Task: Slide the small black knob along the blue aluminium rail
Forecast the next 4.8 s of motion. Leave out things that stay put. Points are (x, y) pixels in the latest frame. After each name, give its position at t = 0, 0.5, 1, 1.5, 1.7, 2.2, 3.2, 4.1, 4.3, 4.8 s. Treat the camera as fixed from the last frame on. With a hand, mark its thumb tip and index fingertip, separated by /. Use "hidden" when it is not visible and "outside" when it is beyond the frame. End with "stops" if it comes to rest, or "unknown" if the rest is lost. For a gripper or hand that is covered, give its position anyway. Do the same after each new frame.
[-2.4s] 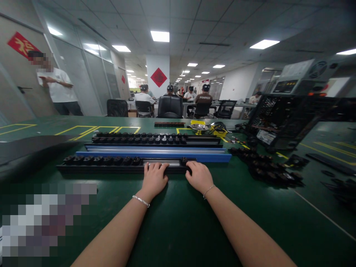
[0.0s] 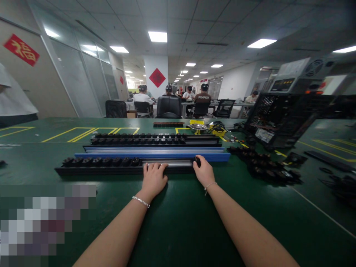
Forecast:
small black knob: (197, 161) (222, 158) (242, 164) (238, 162) hidden hidden hidden hidden hidden hidden
small black knob: (136, 162) (136, 162) (136, 162) (136, 162) (136, 162) (136, 162) (138, 161) (143, 161) (145, 160) (147, 161)
left hand: (164, 175)/(167, 165) (164, 175)/(167, 165) (164, 175)/(167, 165) (164, 175)/(167, 165) (164, 174)/(167, 165) (161, 167)/(160, 160) (150, 165)/(145, 161) (151, 165)/(151, 164) (152, 166)/(153, 164) (153, 166)/(154, 164)
right hand: (196, 162)/(195, 156) (220, 159)/(222, 155) (239, 165)/(242, 162) (237, 165)/(239, 162) (233, 166)/(236, 163) (208, 158)/(207, 151) (185, 174)/(181, 164) (183, 176)/(182, 165) (184, 173)/(182, 165) (185, 172)/(183, 165)

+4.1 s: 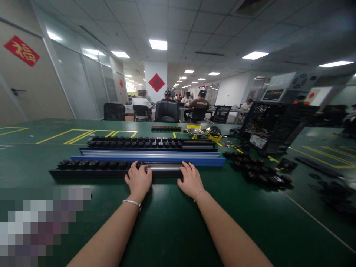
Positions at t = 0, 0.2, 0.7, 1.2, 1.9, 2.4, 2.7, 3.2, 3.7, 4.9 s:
small black knob: (140, 164) (142, 164) (144, 164) (146, 164) (149, 164) (151, 164) (152, 164) (153, 164) (154, 164) (157, 164)
left hand: (148, 169)/(148, 167) (149, 169)/(150, 168) (150, 169)/(151, 168) (151, 170)/(153, 168) (152, 170)/(155, 168) (153, 171)/(157, 169) (154, 171)/(157, 169) (153, 172)/(158, 169) stops

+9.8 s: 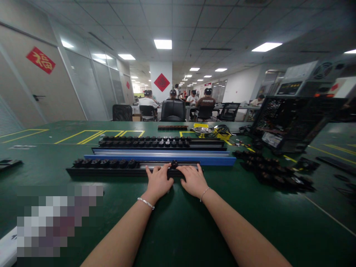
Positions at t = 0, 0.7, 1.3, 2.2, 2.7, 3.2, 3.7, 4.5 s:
small black knob: (175, 164) (176, 164) (178, 164) (179, 164) (181, 164) (184, 164) (187, 164) (190, 164)
right hand: (183, 179)/(177, 169) (184, 178)/(178, 168) (185, 176)/(179, 168) (186, 175)/(180, 169) (188, 174)/(183, 169) (190, 173)/(186, 170) (191, 172)/(188, 170) (194, 170)/(191, 170)

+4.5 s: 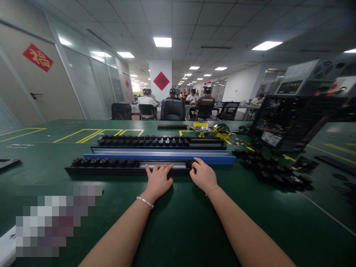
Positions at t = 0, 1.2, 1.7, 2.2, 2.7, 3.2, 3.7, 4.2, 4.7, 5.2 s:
small black knob: (190, 163) (195, 162) (199, 162) (205, 162) (238, 162) hidden hidden hidden hidden hidden
left hand: (170, 178)/(173, 165) (170, 178)/(173, 166) (170, 178)/(173, 166) (170, 178)/(173, 166) (170, 177)/(172, 166) (168, 176)/(171, 166) (158, 167)/(156, 159) (146, 165)/(139, 160) stops
right hand: (194, 169)/(191, 169) (187, 169)/(189, 167) (192, 166)/(191, 167) (199, 164)/(198, 166) (238, 166)/(239, 159) (266, 182)/(270, 176) (213, 168)/(212, 158) (196, 179)/(193, 166) stops

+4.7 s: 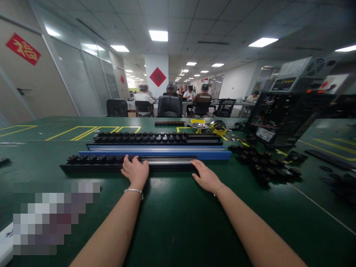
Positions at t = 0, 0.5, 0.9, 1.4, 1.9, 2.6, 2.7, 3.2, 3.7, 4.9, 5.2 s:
small black knob: (131, 159) (130, 159) (133, 159) (136, 160) (137, 160) (141, 160) (142, 160) (143, 159) (145, 159) (149, 159) (150, 159)
left hand: (144, 161)/(138, 158) (143, 161)/(138, 159) (145, 161)/(140, 159) (147, 162)/(142, 159) (147, 163)/(143, 159) (148, 163)/(148, 160) (149, 163)/(149, 160) (150, 163)/(150, 159) (151, 163)/(152, 160) (154, 164)/(155, 160) (155, 164)/(157, 160)
right hand: (194, 174)/(190, 162) (195, 174)/(190, 162) (195, 174)/(190, 162) (195, 174)/(190, 162) (195, 173)/(190, 162) (196, 173)/(190, 162) (196, 173)/(190, 162) (196, 173)/(190, 162) (196, 173)/(190, 162) (197, 167)/(193, 164) (197, 166)/(193, 165)

